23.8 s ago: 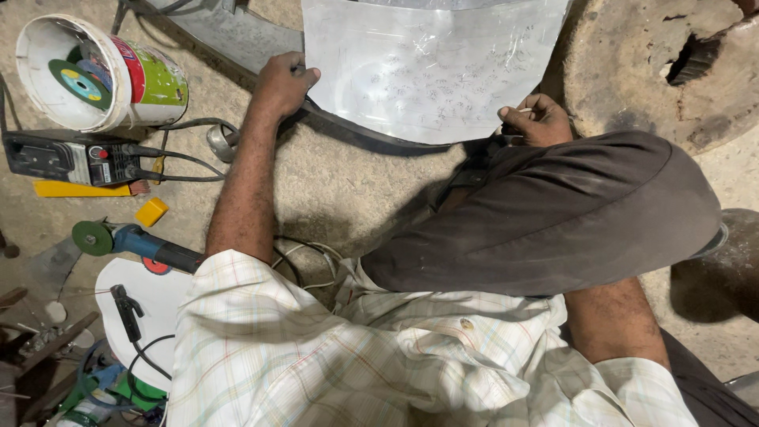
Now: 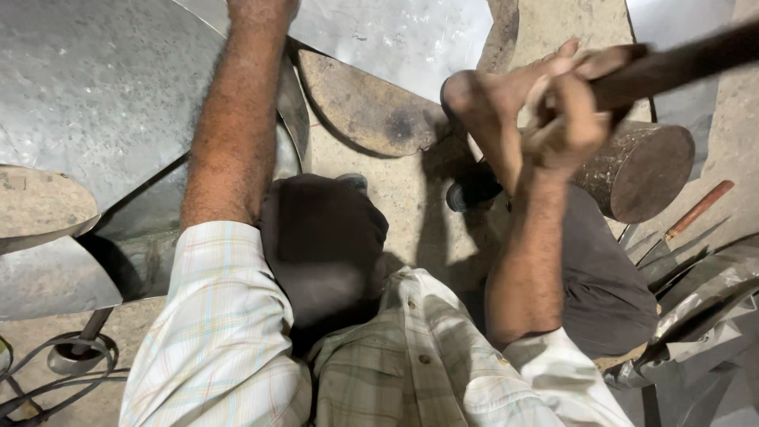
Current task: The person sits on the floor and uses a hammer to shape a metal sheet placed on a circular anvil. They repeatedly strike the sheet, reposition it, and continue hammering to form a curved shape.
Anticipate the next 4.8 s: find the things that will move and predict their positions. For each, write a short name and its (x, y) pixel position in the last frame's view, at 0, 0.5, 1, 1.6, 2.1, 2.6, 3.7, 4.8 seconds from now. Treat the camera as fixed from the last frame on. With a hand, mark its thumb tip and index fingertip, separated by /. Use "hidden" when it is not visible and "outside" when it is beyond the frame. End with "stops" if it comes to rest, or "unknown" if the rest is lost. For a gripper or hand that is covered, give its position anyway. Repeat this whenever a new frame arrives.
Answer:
curved silver metal sheet: hidden hidden (378, 1) hidden hidden (260, 215) (220, 189) (203, 187)
wooden-handled steel hammer: (676, 66) (424, 81) (401, 130) (396, 136) stops
right hand: (569, 69)/(583, 71) (387, 143)/(400, 128) (385, 181)/(393, 157) (515, 154)/(580, 121) unknown

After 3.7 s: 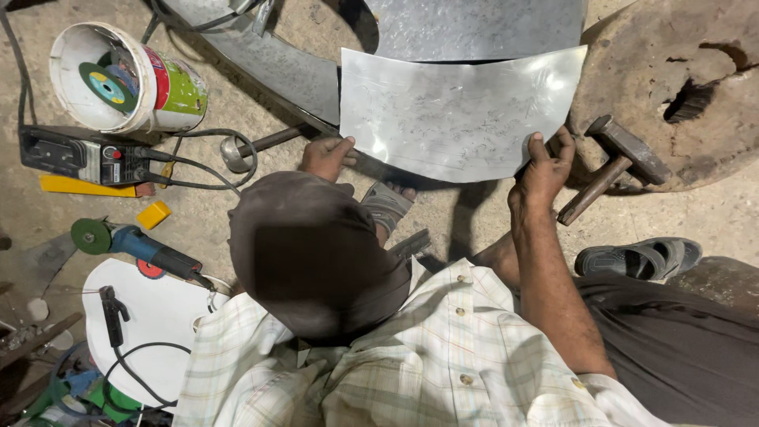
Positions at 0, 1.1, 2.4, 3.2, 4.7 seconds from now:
curved silver metal sheet: (453, 115) (443, 106) (445, 108) (438, 104) outside
left hand: (352, 140)/(355, 150) (342, 134)/(345, 143) (343, 133)/(346, 145) (340, 115)/(337, 131) outside
right hand: (535, 136)/(555, 125) (521, 134)/(537, 124) (517, 137)/(533, 134) (525, 136)/(537, 131) (711, 289)/(708, 271)

